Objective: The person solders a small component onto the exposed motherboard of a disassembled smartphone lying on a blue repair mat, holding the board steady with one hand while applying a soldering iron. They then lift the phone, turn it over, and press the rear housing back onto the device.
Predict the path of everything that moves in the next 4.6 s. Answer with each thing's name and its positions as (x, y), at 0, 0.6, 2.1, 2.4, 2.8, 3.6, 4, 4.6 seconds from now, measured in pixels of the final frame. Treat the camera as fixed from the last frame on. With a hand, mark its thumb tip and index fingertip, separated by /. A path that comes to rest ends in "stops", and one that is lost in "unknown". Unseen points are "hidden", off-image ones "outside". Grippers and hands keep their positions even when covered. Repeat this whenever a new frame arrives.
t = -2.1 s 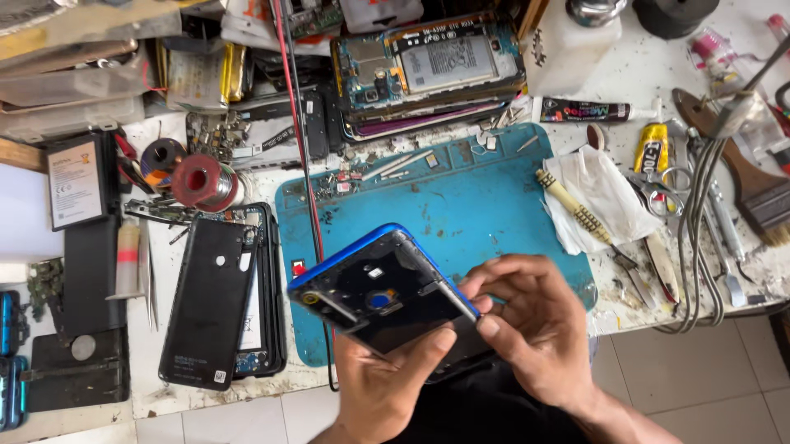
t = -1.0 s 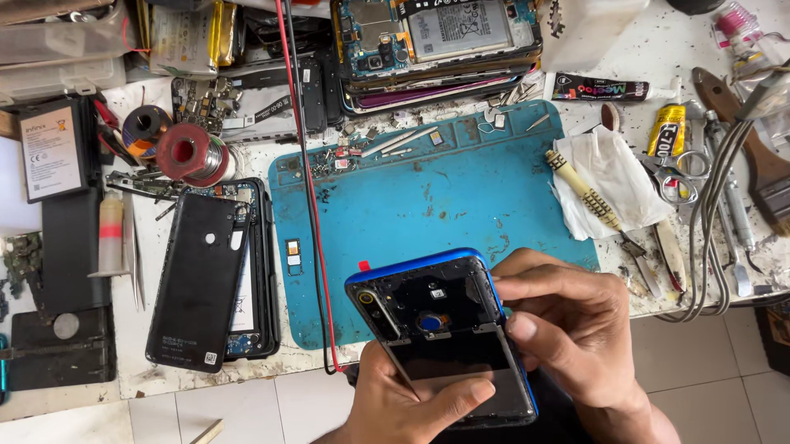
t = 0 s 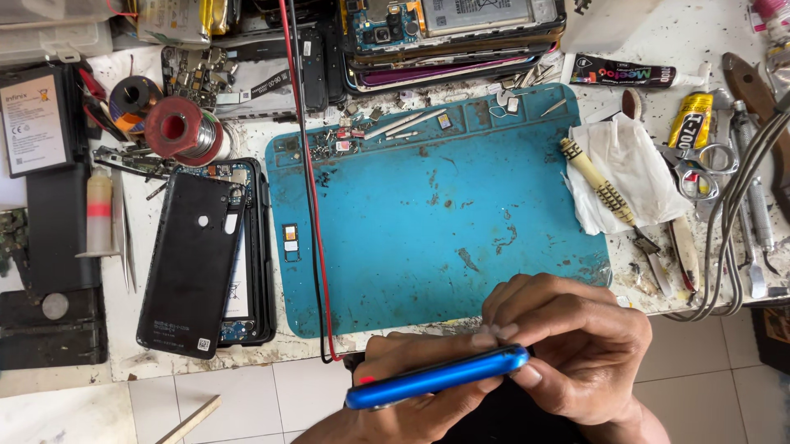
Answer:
blue smartphone with exposed back: (437, 377) (438, 343) (439, 347) (428, 339) (431, 336) (434, 336) (436, 328) (438, 320)
left hand: (489, 381)/(484, 334) (491, 385)/(481, 329) (494, 362)/(474, 327) (484, 347)/(468, 316) (484, 339)/(466, 308) (484, 343)/(467, 308) (485, 333)/(467, 296) (492, 325)/(476, 294)
right hand: (514, 365)/(512, 335) (519, 352)/(511, 321) (494, 334)/(498, 322) (490, 328)/(494, 317) (489, 320)/(497, 317) (487, 310)/(504, 318) (482, 288)/(508, 306) (478, 257)/(511, 289)

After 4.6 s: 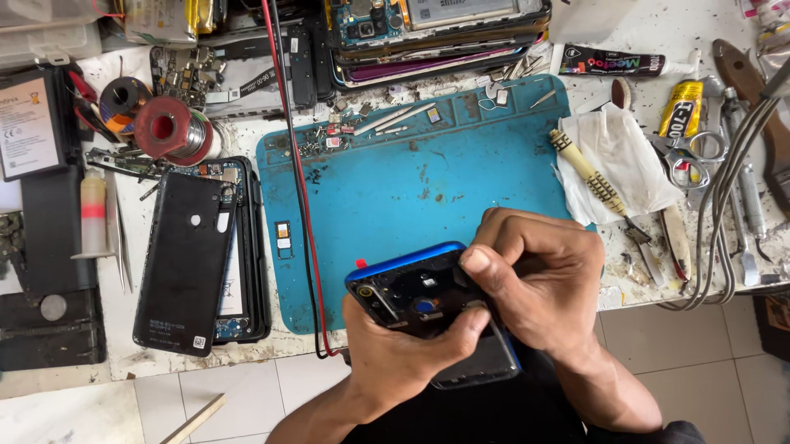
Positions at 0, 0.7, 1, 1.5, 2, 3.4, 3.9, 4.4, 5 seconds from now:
blue smartphone with exposed back: (431, 313) (419, 302) (437, 309) (433, 316) (428, 307) (409, 228) (416, 231) (420, 237) (421, 248)
left hand: (484, 318)/(468, 286) (471, 306)/(456, 270) (491, 311)/(472, 271) (478, 315)/(465, 281) (480, 306)/(472, 274) (453, 227)/(449, 221) (457, 235)/(455, 225) (461, 231)/(452, 224) (464, 245)/(457, 232)
right hand: (469, 250)/(502, 281) (477, 258)/(493, 275) (478, 236)/(513, 268) (487, 239)/(503, 273) (580, 185)/(628, 156) (607, 190)/(620, 157) (588, 164)/(580, 122) (492, 150)/(494, 138) (501, 170)/(508, 157)

